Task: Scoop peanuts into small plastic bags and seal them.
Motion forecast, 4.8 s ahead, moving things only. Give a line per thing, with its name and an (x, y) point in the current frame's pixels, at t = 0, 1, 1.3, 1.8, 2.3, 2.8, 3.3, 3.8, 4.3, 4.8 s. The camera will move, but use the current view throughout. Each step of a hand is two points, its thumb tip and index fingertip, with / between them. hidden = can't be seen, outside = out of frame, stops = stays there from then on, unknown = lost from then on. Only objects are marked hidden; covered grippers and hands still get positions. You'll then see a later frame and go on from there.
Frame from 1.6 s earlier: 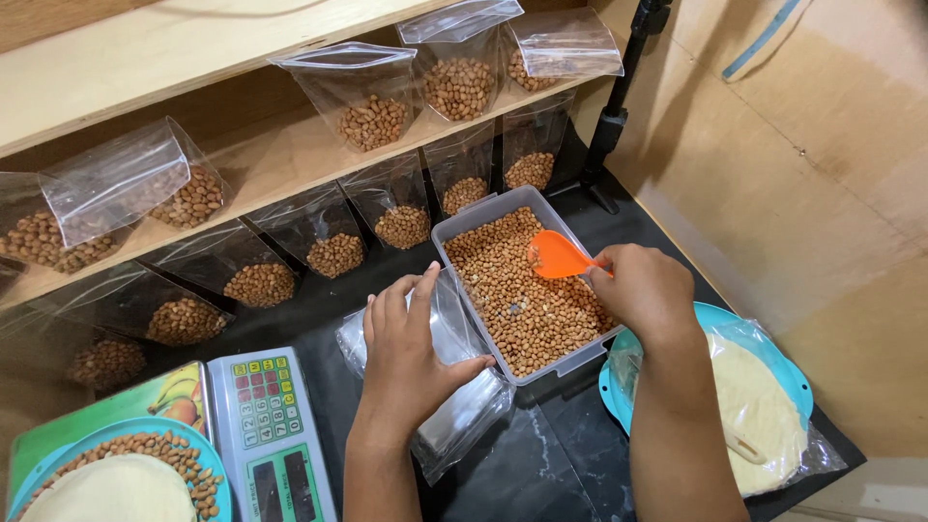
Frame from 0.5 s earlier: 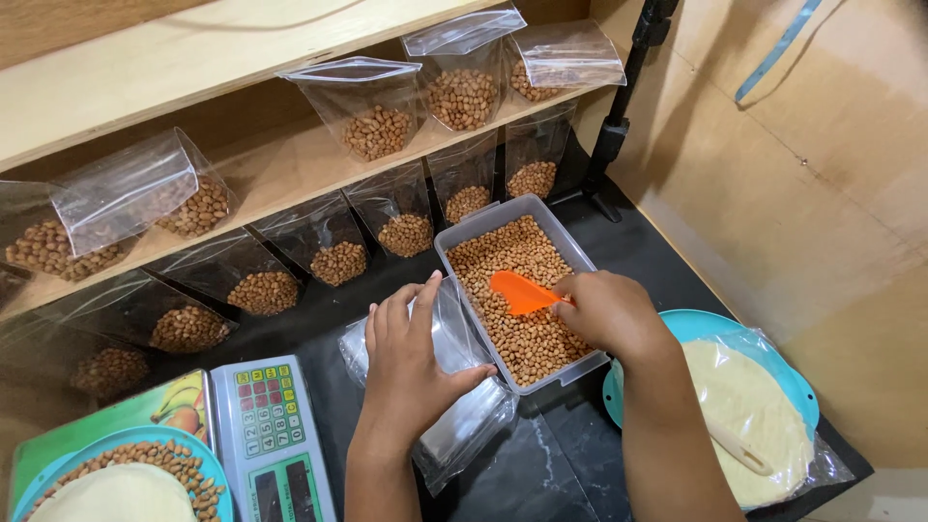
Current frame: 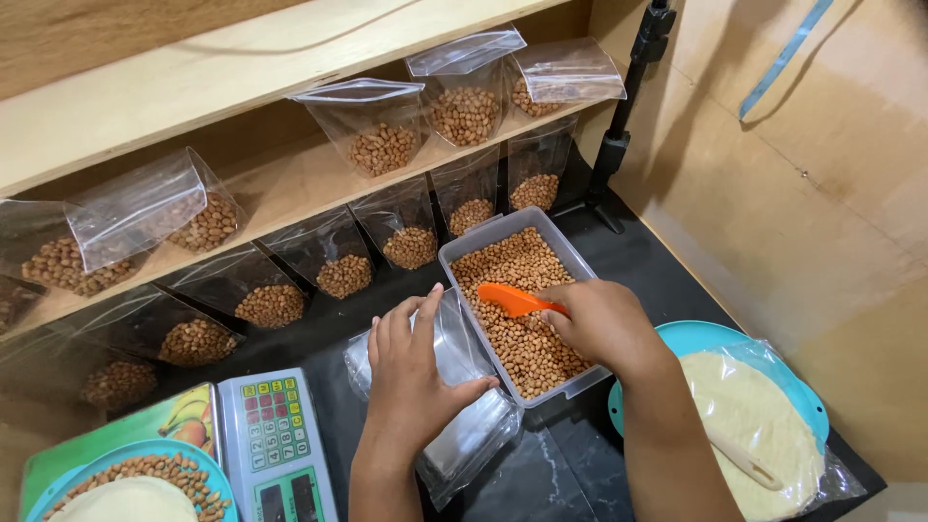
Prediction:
orange plastic scoop: (516, 300) (533, 268) (527, 283) (531, 256) (528, 260) (522, 263) (514, 271) (510, 298) (499, 305) (493, 306)
left hand: (496, 389)/(438, 279) (492, 386)/(429, 279) (493, 383)/(429, 282) (500, 384)/(431, 278) (508, 380)/(435, 288) (514, 381)/(438, 294) (515, 380)/(445, 301) (506, 374)/(427, 284) (511, 393)/(437, 284) (504, 368)/(428, 288)
right hand: (548, 319)/(539, 298) (577, 275)/(579, 270) (572, 283)/(578, 282) (586, 264)/(591, 259) (582, 267)/(590, 263) (577, 273)/(588, 268) (569, 278)/(579, 274) (566, 295)/(570, 286) (550, 302)/(557, 288) (551, 305)/(555, 293)

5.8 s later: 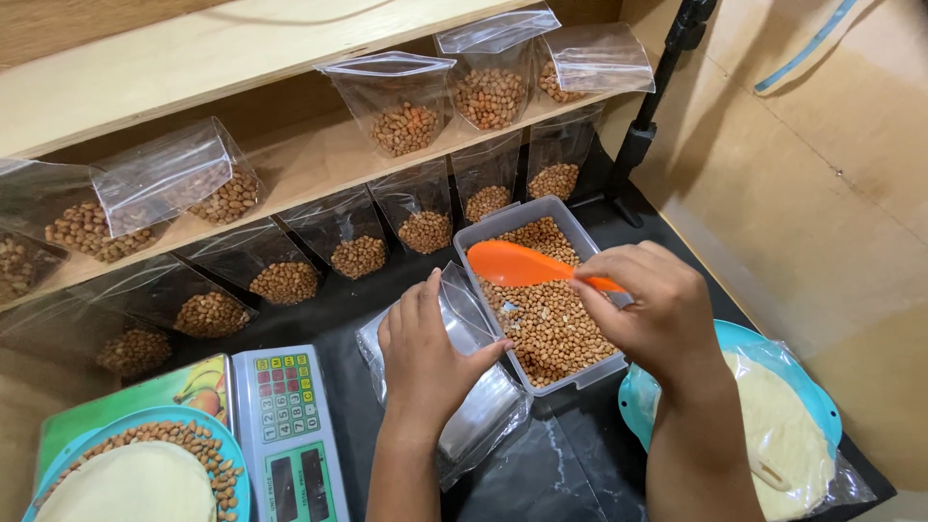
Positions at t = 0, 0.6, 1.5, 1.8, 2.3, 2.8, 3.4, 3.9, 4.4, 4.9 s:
orange plastic scoop: (523, 265) (584, 286) (546, 306) (542, 309) (538, 308) (544, 250) (550, 241) (539, 261) (536, 248) (533, 258)
right hand: (579, 285)/(584, 273) (627, 294)/(622, 285) (587, 309)/(581, 299) (578, 307)/(573, 299) (573, 302)/(572, 296) (595, 260)/(593, 252) (612, 250)/(615, 252) (596, 259)/(605, 260) (594, 257)/(608, 258) (569, 275)/(602, 266)

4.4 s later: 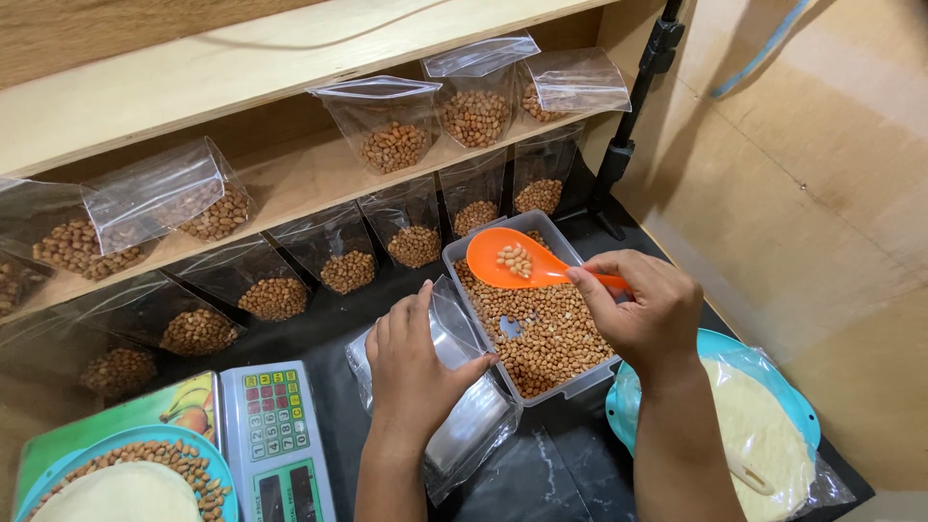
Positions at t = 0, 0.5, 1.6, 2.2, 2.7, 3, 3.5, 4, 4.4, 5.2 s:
orange plastic scoop: (522, 261) (519, 271) (495, 295) (492, 292) (509, 285) (516, 280) (549, 261) (575, 281) (561, 312) (569, 272)
right hand: (577, 269)/(591, 270) (554, 287)/(585, 278) (534, 308)/(557, 292) (529, 308)/(555, 296) (547, 296)/(571, 292) (556, 291)/(578, 288) (586, 278)/(608, 269) (612, 297)/(619, 287) (601, 321)/(603, 312) (597, 293)/(605, 283)

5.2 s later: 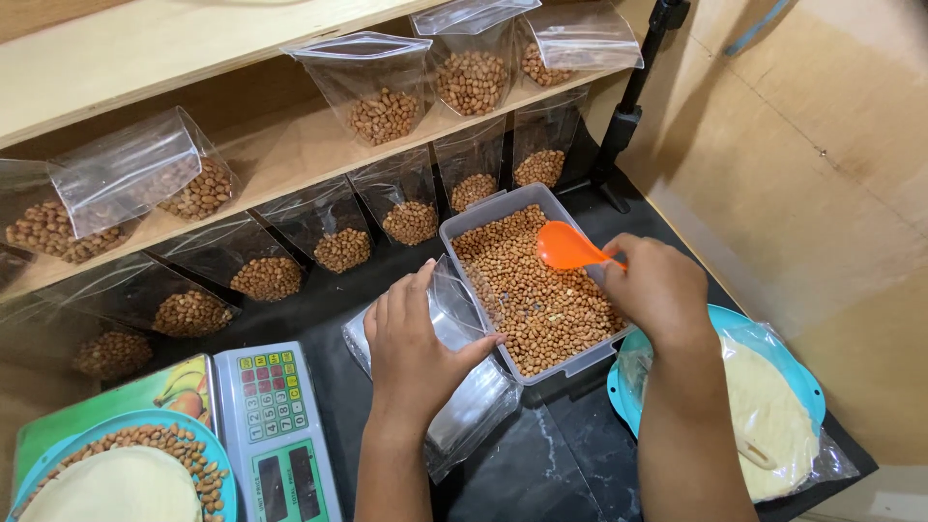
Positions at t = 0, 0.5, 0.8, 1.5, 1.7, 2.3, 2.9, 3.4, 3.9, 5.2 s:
orange plastic scoop: (571, 248) (548, 280) (526, 299) (523, 290) (528, 278) (560, 202) (536, 243) (534, 247) (526, 234) (500, 279)
right hand: (600, 270)/(608, 259) (596, 290)/(586, 277) (574, 301)/(568, 290) (571, 291)/(565, 280) (573, 280)/(572, 271) (613, 226)/(610, 219) (593, 244)/(593, 242) (591, 249)/(589, 245) (586, 244)/(585, 240) (562, 278)/(564, 268)

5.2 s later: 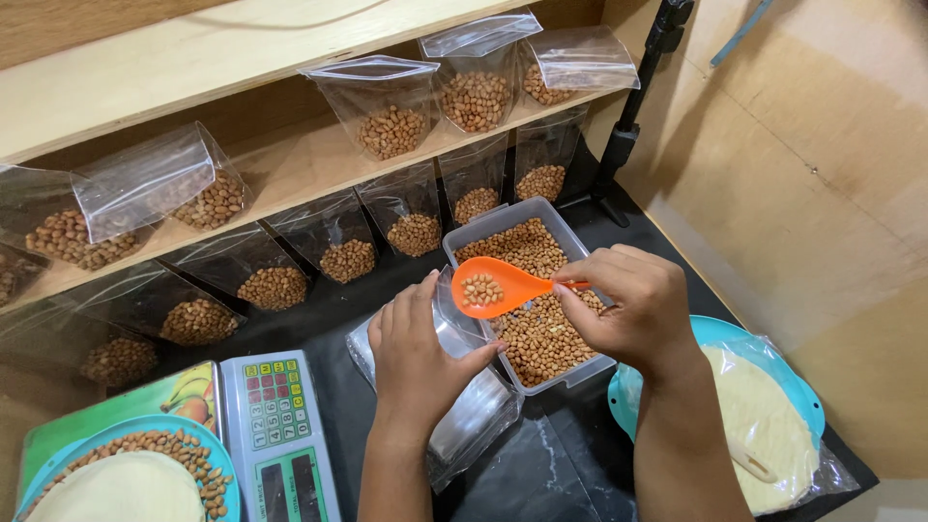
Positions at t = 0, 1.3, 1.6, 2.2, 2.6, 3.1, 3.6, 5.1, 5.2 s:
orange plastic scoop: (502, 287) (498, 278) (509, 269) (556, 285) (535, 297) (536, 303) (541, 310) (548, 308) (548, 308)
small clear zip bag: (455, 320) (452, 320) (451, 318) (450, 320) (450, 321) (450, 320) (457, 327) (473, 345) (473, 345)
left hand: (504, 350)/(433, 273) (501, 345)/(429, 275) (502, 347)/(430, 276) (497, 347)/(430, 275) (494, 347)/(427, 274) (494, 348)/(428, 272) (504, 364)/(433, 267) outside/(695, 484) outside/(645, 455)
right hand: (563, 287)/(564, 276) (560, 292)/(562, 279) (571, 281)/(576, 274) (596, 291)/(595, 281) (577, 301)/(568, 290) (576, 303)/(566, 292) (582, 315)/(578, 297) (734, 455)/(715, 333) (720, 420)/(738, 329)

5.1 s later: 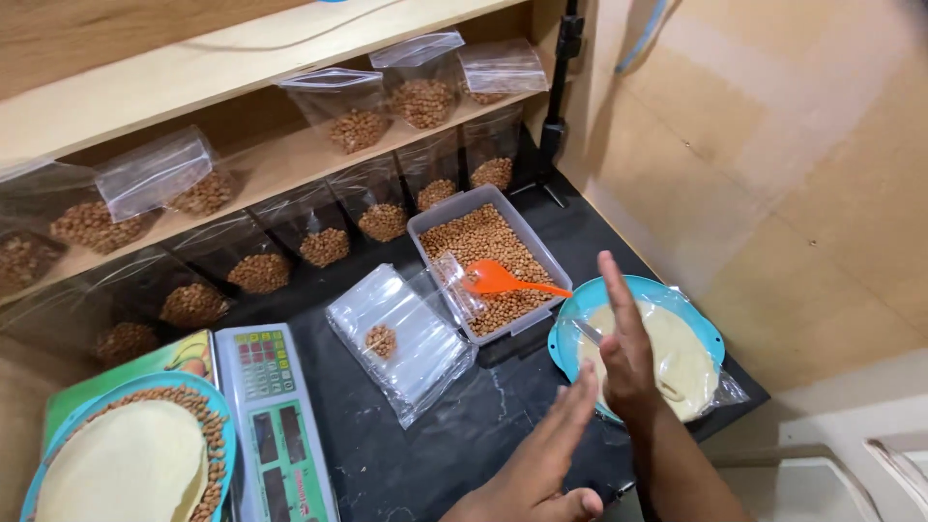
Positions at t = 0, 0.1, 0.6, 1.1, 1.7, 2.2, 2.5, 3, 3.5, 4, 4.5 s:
small clear zip bag: (423, 312) (423, 312) (423, 312) (423, 312) (423, 312) (445, 291) (445, 291) (441, 289) (364, 294) (170, 424) (118, 444)
left hand: (590, 498)/(592, 377) (590, 488)/(556, 361) (476, 375)/(388, 299) (471, 331)/(403, 248) (480, 331)/(429, 249) (476, 324)/(431, 250) (485, 327)/(432, 250) (482, 318)/(428, 247) (427, 310)/(318, 252) (144, 475)/(80, 407) outside/(21, 413)
right hand: (609, 343)/(606, 263) (609, 327)/(626, 261) (577, 304)/(599, 237) (526, 285)/(554, 210) (510, 288)/(510, 256) (509, 286)/(511, 257) (516, 284)/(517, 254) (520, 286)/(518, 253) (465, 304)/(466, 262) (230, 478)/(164, 354) (193, 499)/(127, 390)

